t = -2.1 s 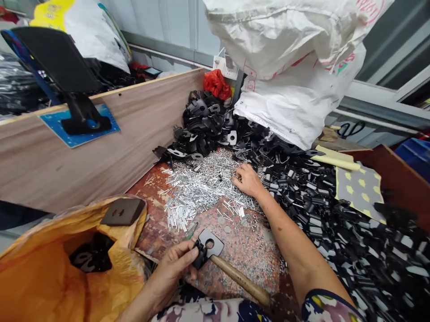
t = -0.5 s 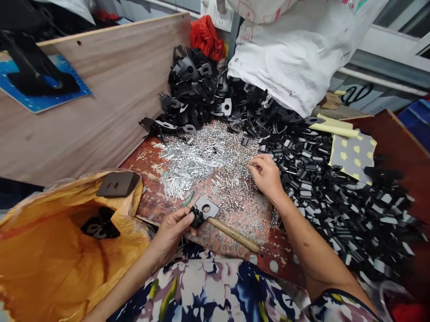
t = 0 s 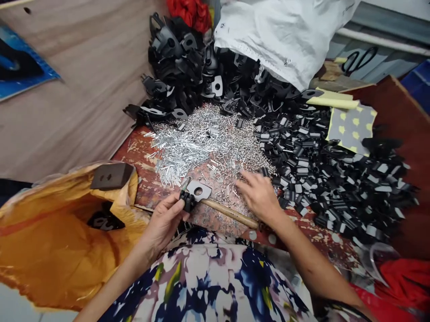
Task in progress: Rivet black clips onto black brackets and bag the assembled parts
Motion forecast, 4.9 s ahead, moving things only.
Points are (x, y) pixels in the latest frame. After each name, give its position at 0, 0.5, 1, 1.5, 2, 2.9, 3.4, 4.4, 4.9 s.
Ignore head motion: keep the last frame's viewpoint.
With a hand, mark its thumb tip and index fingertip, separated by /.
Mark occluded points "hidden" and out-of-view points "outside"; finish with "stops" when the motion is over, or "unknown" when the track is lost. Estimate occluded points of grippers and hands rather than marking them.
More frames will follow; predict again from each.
wooden-handled hammer with green head: (222, 209) (217, 212) (212, 211) (216, 210) (216, 210) (216, 210) (216, 210) (212, 206) (216, 203)
black bracket with hole and clip: (194, 193) (186, 223) (199, 230) (208, 263) (195, 247) (179, 243) (173, 243) (158, 253) (155, 235)
left hand: (187, 202)/(188, 202) (185, 239)/(182, 227) (208, 257)/(201, 256) (212, 280)/(210, 282) (192, 258)/(181, 268) (170, 241)/(176, 243) (168, 247)/(172, 247) (154, 246)/(159, 236) (151, 228)/(158, 214)
right hand: (245, 191)/(234, 184) (240, 225)/(236, 223) (234, 232)/(233, 239) (210, 305)/(215, 262) (240, 201)/(236, 204) (178, 253)/(179, 258) (178, 252)/(173, 259) (207, 228)/(213, 220) (225, 219)/(221, 207)

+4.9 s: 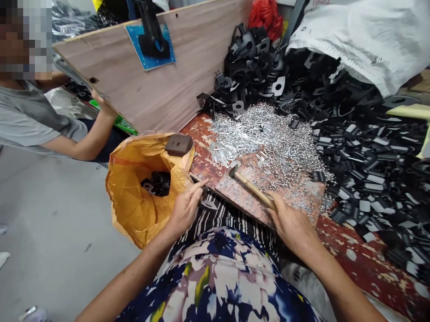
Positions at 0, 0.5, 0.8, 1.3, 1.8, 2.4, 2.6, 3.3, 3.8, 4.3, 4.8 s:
wooden-handled hammer with green head: (259, 194) (265, 199) (260, 197) (254, 196) (265, 179) (268, 183) stops
black bracket with hole: hidden hidden hidden hidden hidden (225, 115) (223, 162) (223, 166) (246, 187) (229, 176) (236, 180)
left hand: (206, 191)/(211, 183) (213, 181)/(213, 193) stops
right hand: (272, 209)/(267, 197) (275, 220)/(270, 197) (270, 218)/(264, 196) (262, 205)/(257, 189) (263, 167)/(261, 166) (230, 127)/(226, 129) (228, 164)/(223, 168) (252, 129)/(243, 130) (251, 187)/(240, 182) (254, 170)/(245, 167) (246, 177)/(240, 179)

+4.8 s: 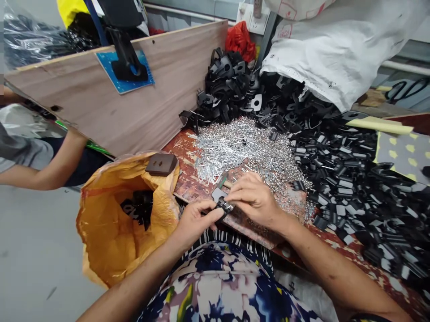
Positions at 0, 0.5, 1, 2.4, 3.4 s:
wooden-handled hammer with green head: (251, 199) (251, 199) (251, 199) (251, 199) (251, 209)
black bracket with hole: (221, 201) (221, 207) (217, 207) (214, 204) (202, 215)
left hand: (223, 211)/(218, 220) (216, 213)/(210, 223) (213, 213)/(206, 224) (203, 205)/(206, 212) (198, 201)/(200, 215)
right hand: (231, 199)/(225, 201) (242, 179)/(236, 182) (228, 181)/(232, 181) (217, 219)/(206, 225) (251, 217)/(241, 196)

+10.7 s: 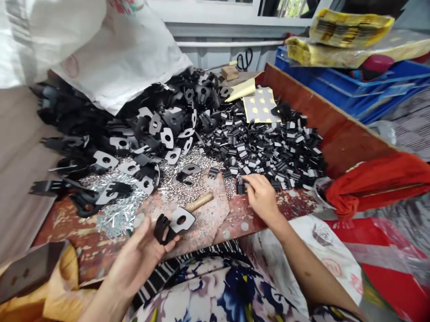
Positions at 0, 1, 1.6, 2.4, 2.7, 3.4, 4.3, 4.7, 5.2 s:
black bracket with hole: (175, 224) (170, 253) (184, 219) (151, 233) (157, 237) (169, 240) (158, 241) (152, 243) (152, 241)
small black clip: hidden hidden (170, 239) (127, 262) (132, 263) (148, 262) (126, 271) (106, 287) (111, 287)
left hand: (161, 215)/(165, 219) (145, 269)/(154, 276) (167, 244)/(174, 242) (130, 264)/(135, 260) (132, 267)/(139, 267) (143, 263)/(149, 266) (129, 269)/(127, 283) (98, 280)/(110, 280) (102, 272)/(119, 271)
right hand: (246, 184)/(236, 177) (246, 178)/(242, 169) (175, 223)/(163, 227) (161, 198)/(165, 200) (165, 187)/(166, 189) (180, 178)/(180, 182) (141, 225)/(142, 223) (147, 221)/(143, 226) (114, 273)/(115, 280)

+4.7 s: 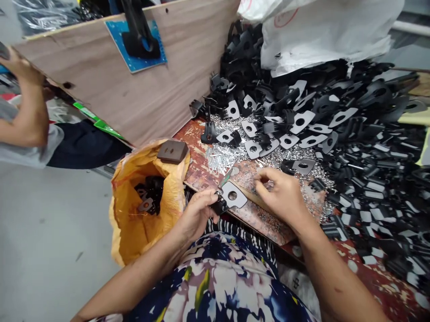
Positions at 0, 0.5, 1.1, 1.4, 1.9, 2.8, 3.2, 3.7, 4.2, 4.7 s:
wooden-handled hammer with green head: (258, 199) (258, 199) (258, 199) (258, 199) (258, 199) (251, 218) (255, 214) (269, 198) (271, 204) (271, 204)
black bracket with hole: (230, 197) (234, 198) (234, 201) (232, 202) (222, 225) (209, 210) (212, 209) (209, 209) (170, 211) hidden
small black clip: (220, 206) (226, 210) (223, 216) (222, 218) (220, 223) hidden hidden hidden hidden hidden
black bracket with hole: (298, 166) (298, 166) (298, 166) (298, 166) (298, 166) (298, 166) (298, 166) (298, 166) (302, 159) (239, 194)
left hand: (220, 197)/(221, 203) (230, 195)/(230, 203) (225, 201)/(227, 205) (224, 202)/(226, 206) (222, 231)/(215, 215) (207, 192)/(208, 206) (209, 192)/(208, 206) (205, 194)/(210, 197) (183, 201)/(187, 189) (241, 210)/(233, 214)
right hand: (257, 182)/(252, 183) (238, 204)/(238, 210) (236, 215)/(231, 220) (234, 213)/(231, 220) (234, 222)/(231, 226) (257, 222)/(244, 203) (253, 218)/(245, 200) (270, 204)/(269, 190) (294, 173)/(284, 167) (330, 193)/(312, 182)

